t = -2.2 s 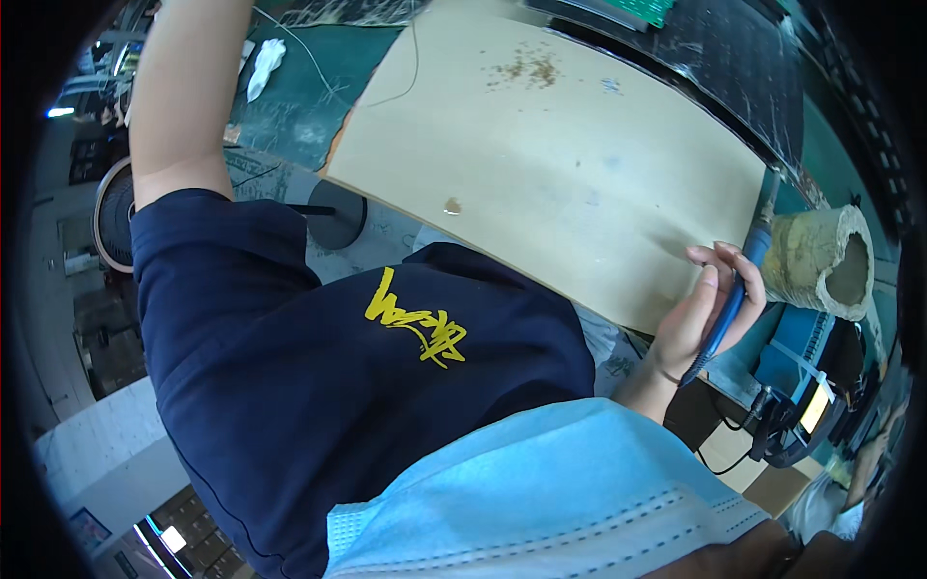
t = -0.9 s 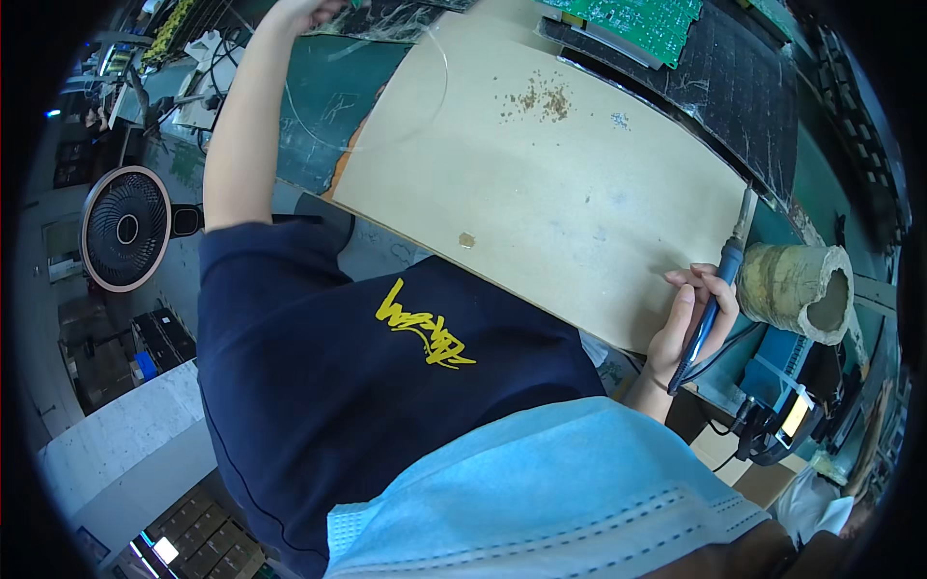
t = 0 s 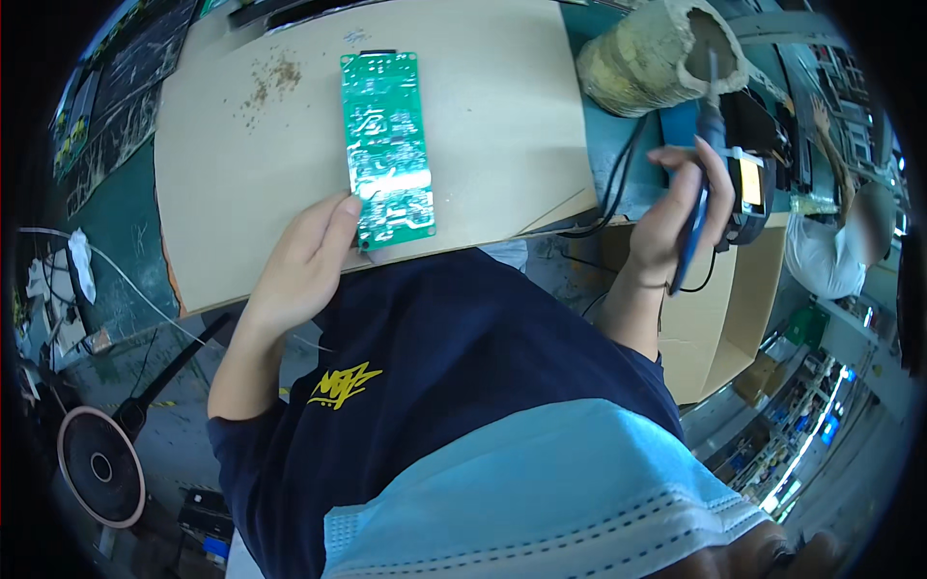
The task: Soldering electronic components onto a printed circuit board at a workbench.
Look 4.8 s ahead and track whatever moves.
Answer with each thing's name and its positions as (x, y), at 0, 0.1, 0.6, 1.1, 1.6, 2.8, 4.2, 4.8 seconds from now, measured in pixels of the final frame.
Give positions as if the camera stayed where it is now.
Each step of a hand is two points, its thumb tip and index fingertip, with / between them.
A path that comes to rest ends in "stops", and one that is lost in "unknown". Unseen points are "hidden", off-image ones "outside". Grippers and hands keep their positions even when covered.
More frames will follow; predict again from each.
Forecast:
blue-handled soldering iron: (710, 130) (718, 134) (430, 21) (386, 31) (541, 27) (478, 39) (543, 97) (431, 213)
thin silver solder wire: (159, 311) (163, 319) (289, 265) (290, 251) (281, 190) (282, 166) (275, 212) (225, 247)
green circuit board: (388, 148) (395, 151) (403, 134) stops
left hand: (355, 198)/(365, 227) (368, 205)/(364, 219) (340, 153)/(378, 126) (370, 178)/(378, 162) (328, 34)/(317, 39) (344, 34)/(339, 33) (325, 41)/(313, 44) (280, 121)/(270, 117)
right hand: (686, 164)/(698, 138) (688, 179)/(707, 148) (448, 91)/(438, 50) (384, 116)/(385, 76) (632, 29)/(557, 4) (541, 48)/(495, 42) (618, 157)/(571, 115) (466, 303)/(439, 251)

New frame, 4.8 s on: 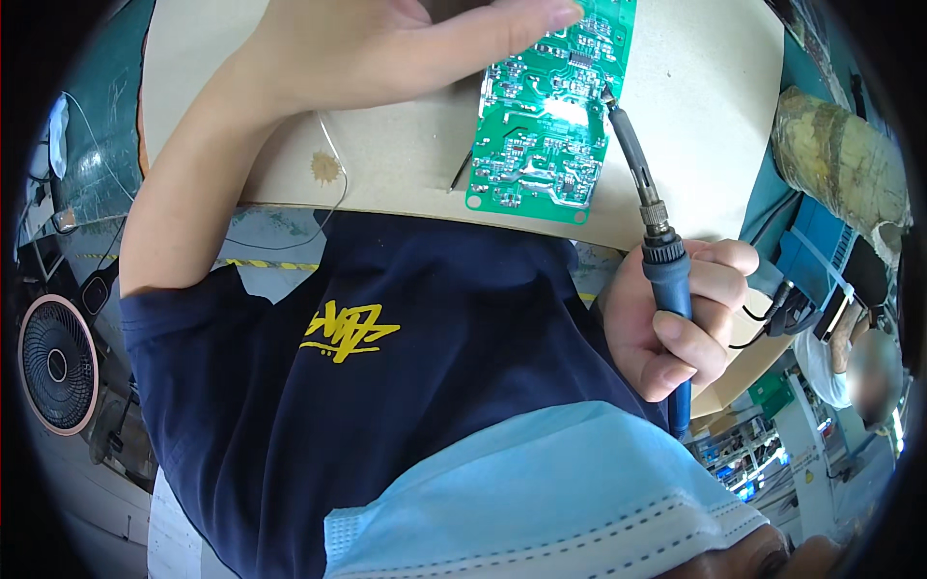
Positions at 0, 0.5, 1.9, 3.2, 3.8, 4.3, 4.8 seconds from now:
blue-handled soldering iron: (666, 269) (661, 263) (673, 265) (683, 266) (691, 271) (683, 271) (708, 281)
thin silver solder wire: (343, 174) (353, 182) (360, 179) (377, 176) stops
left hand: (535, 19)/(525, 3) (559, 57)/(549, 45) (540, 60)/(536, 52) (547, 67)/(532, 55) (551, 64)/(539, 58) (561, 69)/(554, 62) (553, 63)/(544, 57)
right hand: (668, 390)/(661, 321) (669, 377)/(659, 314) (682, 377)/(669, 314) (693, 376)/(680, 316) (699, 386)/(685, 328) (693, 386)/(675, 323) (707, 399)/(698, 342)

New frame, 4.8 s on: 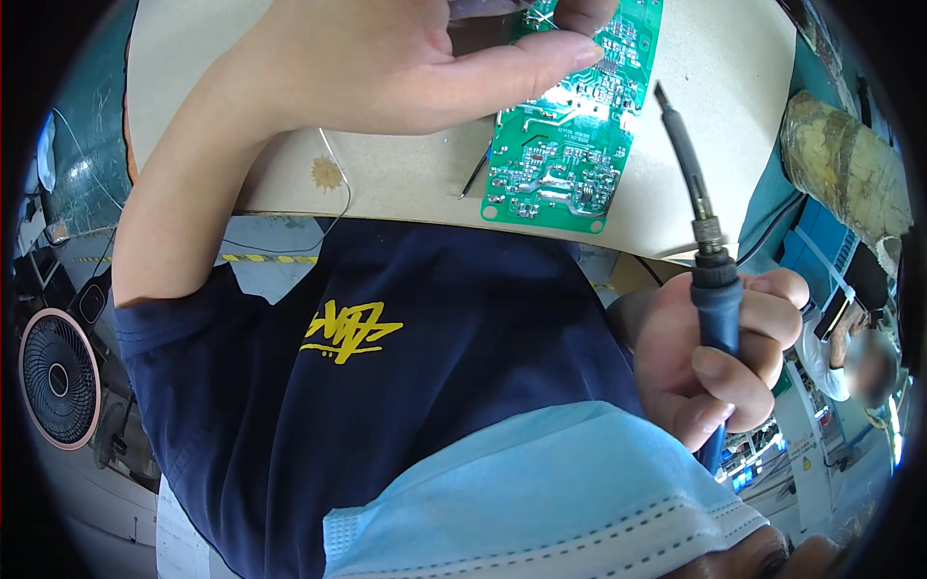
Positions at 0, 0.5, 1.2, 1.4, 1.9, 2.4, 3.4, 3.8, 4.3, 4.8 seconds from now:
blue-handled soldering iron: (716, 292) (786, 147) (815, 176) (819, 183) (811, 187) (791, 181) (784, 155) (782, 137) (783, 127) (780, 117)
thin silver solder wire: (345, 181) (348, 180) (342, 225) (86, 261) (214, 109) outside outside (209, 13) (202, 1) (172, 70)
green circuit board: (575, 98) (575, 98) (544, 79) (542, 40) hidden hidden hidden hidden hidden hidden
left hand: (542, 43)/(532, 36) outside (566, 16)/outside (546, 123)/outside unknown
right hand: (708, 421)/(702, 360) (730, 315)/(787, 186) (756, 270)/(808, 198) (753, 277)/(810, 212) (740, 277)/(801, 216) (715, 248)/(791, 231) (732, 238)/(782, 198) (739, 214)/(778, 171) (747, 196)/(783, 157) (737, 178)/(779, 144)

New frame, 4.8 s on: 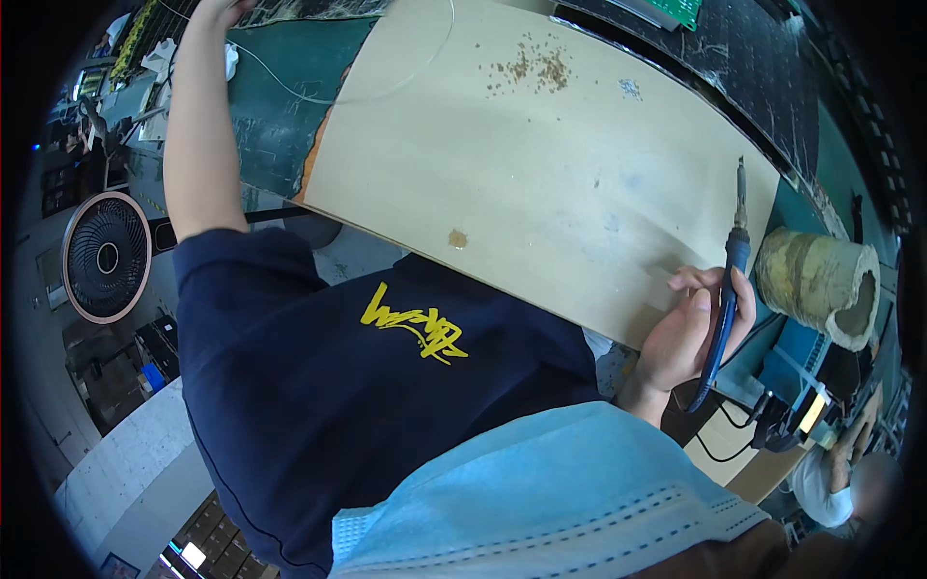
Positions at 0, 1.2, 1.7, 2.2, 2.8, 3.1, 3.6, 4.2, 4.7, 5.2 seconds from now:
blue-handled soldering iron: (737, 250) (681, 195) (820, 390) (811, 286) (725, 188) (713, 178) (705, 172) (703, 174) (745, 224) (740, 320)
thin silver solder wire: (340, 101) (381, 332) (463, 219) (495, 219) (489, 176) (492, 171) (491, 168) (486, 169) (483, 165) (440, 289)
green circuit board: hidden (611, 232) (634, 230) (634, 230) (634, 230) (634, 230) (634, 230) (634, 230) (634, 230) (620, 232)
left hand: outside (566, 262)/(538, 261) (619, 112)/(623, 109) (601, 68)/(591, 66) (613, 73)/(608, 72) (616, 69)/(613, 69) (610, 71)/(604, 72) (610, 70)/(605, 69) (614, 70)/(606, 67) (554, 316)/(583, 287)
right hand: (704, 294)/(737, 269) (600, 244)/(647, 207) (787, 396)/(819, 385) (826, 374)/(835, 298) (759, 233)/(748, 196) (747, 224)/(734, 192) (739, 212)/(728, 184) (739, 217)/(727, 186) (797, 292)/(776, 232) (765, 402)/(762, 341)

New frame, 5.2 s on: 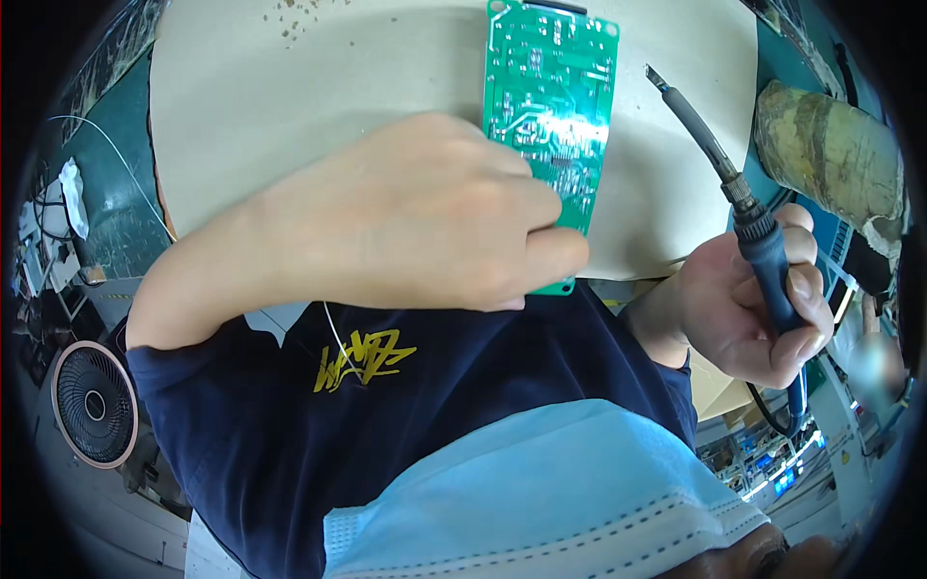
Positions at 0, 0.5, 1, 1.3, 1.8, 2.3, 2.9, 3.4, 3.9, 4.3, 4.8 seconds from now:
blue-handled soldering iron: (760, 242) (717, 274) (701, 274) stops
thin silver solder wire: (333, 327) (351, 282) (382, 273) (380, 270) (381, 267) stops
left hand: (495, 286)/(517, 244) (567, 105)/(561, 88) (564, 110)/(567, 95) (566, 121)/(563, 105) (570, 122)/(564, 111) stops
right hand: (802, 359)/(797, 282) (754, 399)/(749, 325) (737, 406)/(729, 324) (735, 406)/(728, 324) (736, 404)/(725, 324) (729, 407)/(723, 327) (729, 411)/(723, 325) (740, 398)/(728, 327) (735, 388)/(721, 323) stops

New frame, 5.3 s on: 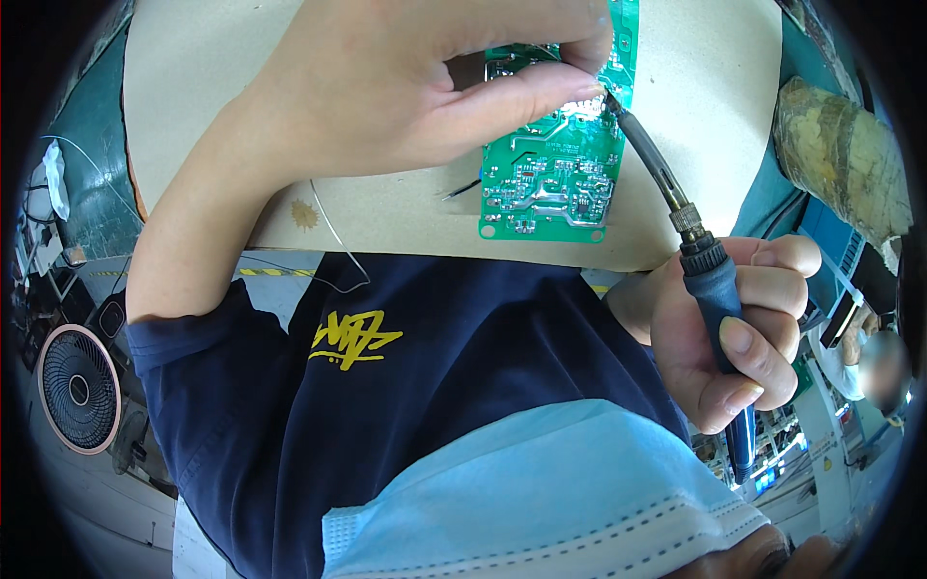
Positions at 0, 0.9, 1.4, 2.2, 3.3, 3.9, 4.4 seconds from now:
blue-handled soldering iron: (708, 276) (710, 284) (696, 281) (709, 282) (858, 259) (853, 305) (712, 122)
thin silver solder wire: (340, 243) (340, 244) (342, 243) (341, 246) (346, 244) (405, 230) (372, 259)
green circuit board: (559, 116) (559, 116) (559, 116) (559, 116) (559, 116) (609, 107) (538, 63)
left hand: (576, 90)/(574, 70) (567, 85)/(563, 70) (570, 91)/(573, 74) (559, 80)/(559, 72) (523, 48)/(522, 17) (508, 12)/(519, 22) (523, 131)/(411, 51)
right hand: (741, 406)/(732, 337) (724, 428)/(724, 348) (715, 398)/(709, 346) (725, 405)/(721, 345) (817, 402)/(861, 326) (796, 353)/(842, 310) (598, 202)/(637, 182)

